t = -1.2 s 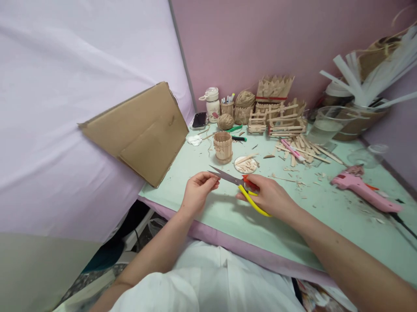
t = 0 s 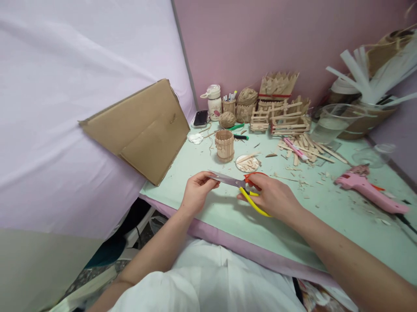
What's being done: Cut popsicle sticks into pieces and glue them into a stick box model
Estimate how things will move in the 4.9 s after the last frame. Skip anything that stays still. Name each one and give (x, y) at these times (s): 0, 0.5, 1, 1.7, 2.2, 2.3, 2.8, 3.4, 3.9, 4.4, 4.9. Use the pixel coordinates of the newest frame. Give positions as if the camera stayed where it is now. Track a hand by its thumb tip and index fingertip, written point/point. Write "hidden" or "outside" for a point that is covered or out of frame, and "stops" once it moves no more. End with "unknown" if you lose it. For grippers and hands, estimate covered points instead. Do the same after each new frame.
red and yellow scissors: (244, 185) (244, 186) (244, 186) (260, 171) (262, 172) (262, 171) (256, 178) (290, 151) (287, 153) (287, 150) (288, 147)
long popsicle stick: (246, 159) (246, 159) (246, 159) (246, 159) (246, 159) (246, 159) (250, 154) (254, 149) (249, 145) (249, 143) (250, 146)
small cut wood piece: (214, 177) (213, 178) (213, 178) (236, 188) (240, 184) (241, 185) (242, 184) (265, 157) (263, 156) (264, 154) (268, 155)
left hand: (218, 179)/(217, 178) (216, 181)/(217, 179) (217, 180)/(217, 179) (237, 185)/(236, 188) (239, 184)/(242, 188) (238, 184)/(242, 188) (240, 182)/(238, 184) (252, 152)/(253, 154) (243, 158)/(247, 158) (238, 157)/(245, 150) (243, 155)/(249, 153)
right hand: (242, 191)/(249, 187) (241, 193)/(248, 190) (242, 192)/(249, 190) (243, 186)/(249, 183) (244, 184)/(258, 184) (244, 184)/(258, 184) (245, 183)/(251, 181) (267, 157)/(277, 163) (267, 156)/(276, 160) (268, 152)/(275, 157) (269, 151)/(277, 157)

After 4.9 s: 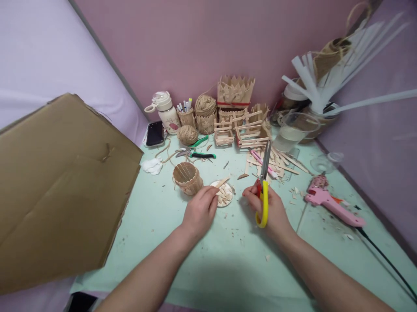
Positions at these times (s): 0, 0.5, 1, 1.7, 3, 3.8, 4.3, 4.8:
red and yellow scissors: (263, 182) (260, 183) (263, 184) (257, 191) (253, 192) (247, 193) (243, 186) (243, 186)
round popsicle stick box: (188, 179) (188, 179) (188, 179) (188, 179) (188, 179) (185, 179) (181, 170) (183, 170)
long popsicle stick: (222, 184) (225, 182) (232, 219) (227, 234) (218, 188) stops
small cut wood piece: (244, 194) (244, 199) (241, 201) (236, 207) hidden hidden hidden (247, 201)
left hand: (216, 197)/(222, 190) (218, 186)/(221, 185) (232, 215)/(229, 222) (235, 219)/(241, 230) (191, 202)/(172, 182) (189, 192)/(181, 171) (191, 185)/(173, 171) (192, 183)/(176, 169)
right hand: (244, 190)/(254, 195) (243, 195)/(253, 197) (243, 197)/(250, 202) (236, 209)/(248, 205) (252, 206)/(264, 206) (242, 203)/(246, 194) (239, 202)/(241, 196) (239, 199)/(240, 200)

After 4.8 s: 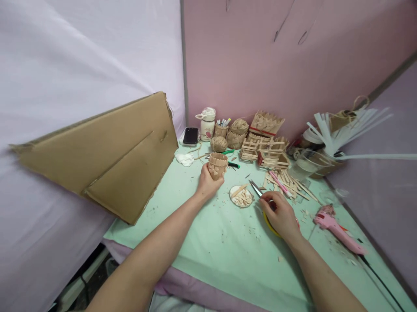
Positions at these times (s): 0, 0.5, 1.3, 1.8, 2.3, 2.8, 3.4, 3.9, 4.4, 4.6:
small cut wood piece: (268, 202) (269, 199) (272, 198) (274, 199) (274, 199) (277, 197) (249, 190) (250, 189) (244, 198) (240, 198)
right hand: (262, 199)/(262, 200) (268, 198)/(267, 199) (275, 200)/(273, 199) (276, 200)/(273, 200) (275, 201)/(272, 200) (277, 198)/(276, 198) (250, 190)/(250, 194) (250, 187)/(249, 192) (246, 198)/(246, 206) (260, 191)/(260, 195)

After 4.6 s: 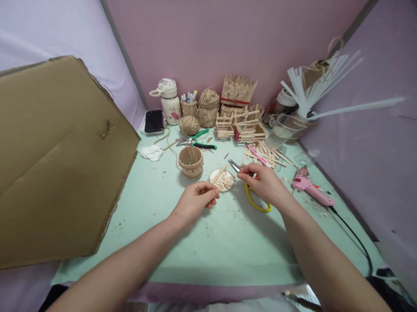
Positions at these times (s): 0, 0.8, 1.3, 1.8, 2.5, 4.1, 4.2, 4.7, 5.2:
pink hot glue gun: (310, 190) (310, 190) (310, 190) (310, 190) (310, 190) hidden (270, 201) (254, 211) (251, 211)
small cut wood piece: hidden (226, 173) (222, 190) (220, 191) (232, 199) hidden hidden hidden hidden
right hand: (239, 174)/(240, 178) (229, 173)/(228, 175) (222, 188)/(224, 191) (219, 189)/(221, 192) (236, 198)/(237, 202) unknown

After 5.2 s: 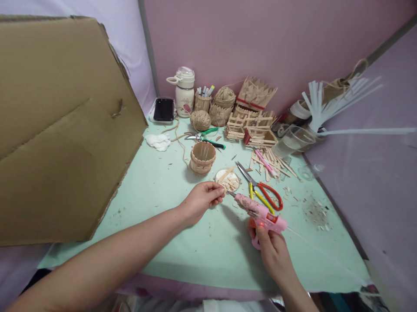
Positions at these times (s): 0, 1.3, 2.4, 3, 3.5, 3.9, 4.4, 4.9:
pink hot glue gun: (262, 215) (325, 209) (313, 216) stops
small cut wood piece: hidden hidden (235, 206) (228, 188) stops
right hand: (256, 222)/(252, 236) (314, 212)/(313, 206) (241, 207)/(239, 214) (231, 189)/(230, 190) (230, 191)/(227, 191) (230, 191)/(228, 191) (228, 190)/(227, 191) (231, 187)/(229, 190)

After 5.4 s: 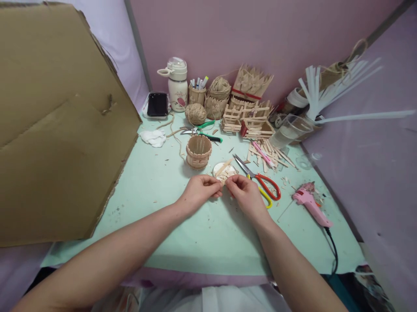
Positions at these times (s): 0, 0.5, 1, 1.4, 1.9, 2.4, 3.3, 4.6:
left hand: (225, 184)/(223, 187) (222, 186)/(220, 190) (222, 188)/(221, 193) (223, 185)/(222, 188) (222, 186)/(221, 188) (222, 186)/(221, 190) (180, 155)/(186, 146) (211, 176)/(199, 151)
right hand: (227, 180)/(227, 185) (224, 182)/(225, 187) (224, 184)/(225, 189) (227, 181)/(228, 187) (225, 183)/(226, 189) (225, 183)/(226, 189) (215, 178)/(218, 184) (221, 182)/(223, 187)

